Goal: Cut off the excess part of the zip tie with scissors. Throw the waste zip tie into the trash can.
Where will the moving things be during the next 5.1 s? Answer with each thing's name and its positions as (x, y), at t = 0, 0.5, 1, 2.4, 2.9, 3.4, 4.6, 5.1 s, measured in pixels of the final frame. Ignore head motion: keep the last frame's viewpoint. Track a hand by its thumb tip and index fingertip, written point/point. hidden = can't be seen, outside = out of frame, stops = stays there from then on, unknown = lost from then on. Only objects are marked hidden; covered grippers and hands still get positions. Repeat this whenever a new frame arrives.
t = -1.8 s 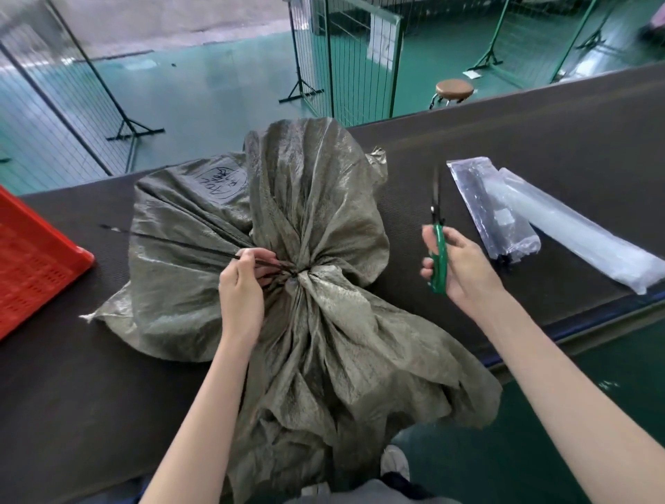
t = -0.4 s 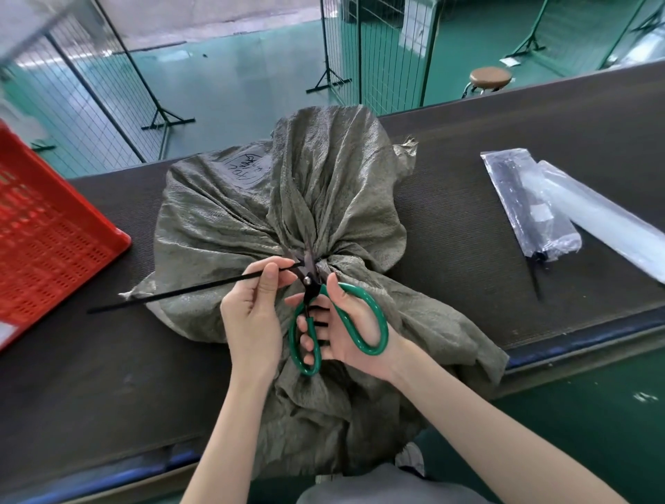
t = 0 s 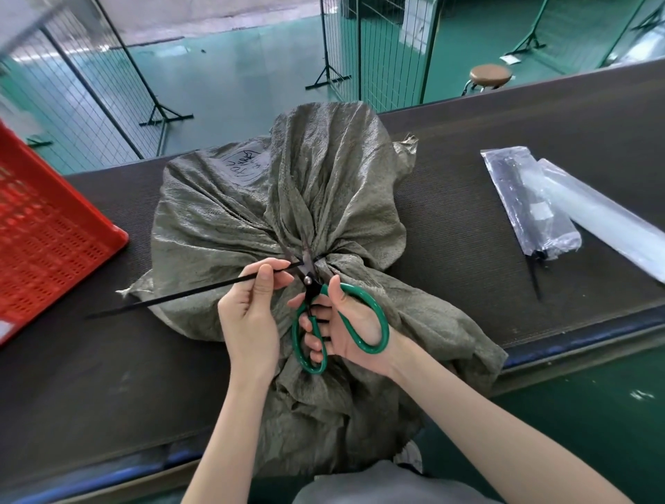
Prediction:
green-handled scissors: (322, 304) (333, 307) (441, 230) (488, 283) stops
black zip tie tail: (193, 291) (201, 272) (263, 229) (345, 308) (128, 463) outside hidden hidden
left hand: (262, 264)/(284, 266) (261, 262)/(284, 265) (301, 247)/(322, 273) (329, 380)/(343, 376) outside outside outside (99, 362)/(96, 337)
right hand: (329, 276)/(286, 308) (337, 286)/(306, 308) (416, 230)/(416, 222) (326, 276)/(318, 284) (132, 446)/(126, 453) outside (108, 464)/(93, 473) (169, 318)/(156, 295)

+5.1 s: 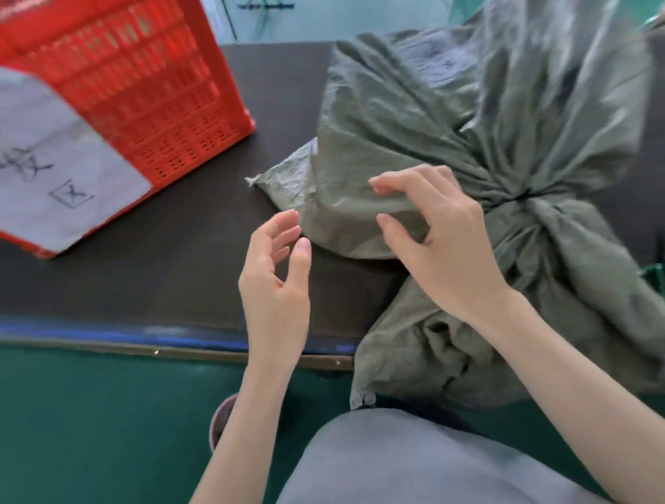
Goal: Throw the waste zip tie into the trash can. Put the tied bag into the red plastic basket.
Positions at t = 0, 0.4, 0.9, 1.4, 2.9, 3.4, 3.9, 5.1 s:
gray-green woven bag: (499, 182) (499, 182) (490, 172) (491, 178) (384, 44) outside outside (32, 17)
left hand: (301, 239)/(297, 213) (440, 189)/(410, 156) (377, 164)/(329, 153) (371, 183)/(367, 181) (142, 124)/(126, 96) unknown
right hand: (386, 215)/(377, 185) (565, 156)/(589, 102) (574, 136)/(649, 107) (591, 144)/(603, 136) (561, 72)/(558, 9) unknown

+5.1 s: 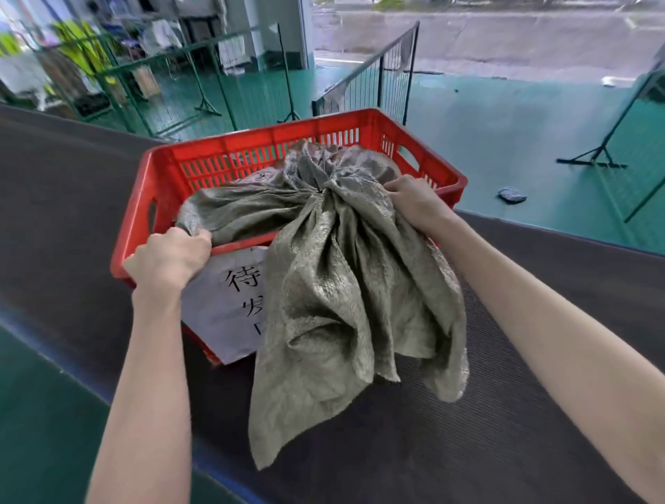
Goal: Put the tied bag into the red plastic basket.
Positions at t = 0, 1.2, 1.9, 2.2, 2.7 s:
gray-green woven bag: (327, 223) (377, 237) (362, 204) (330, 219) (338, 231)
left hand: (198, 227)/(176, 238) (431, 355)/(396, 297) (360, 148)/(376, 150) (364, 215)/(365, 224) (395, 222)/(394, 209)
right hand: (369, 191)/(370, 206) (433, 379)/(409, 315) (404, 229)/(413, 172) (394, 221)/(405, 238) (418, 232)/(417, 248)

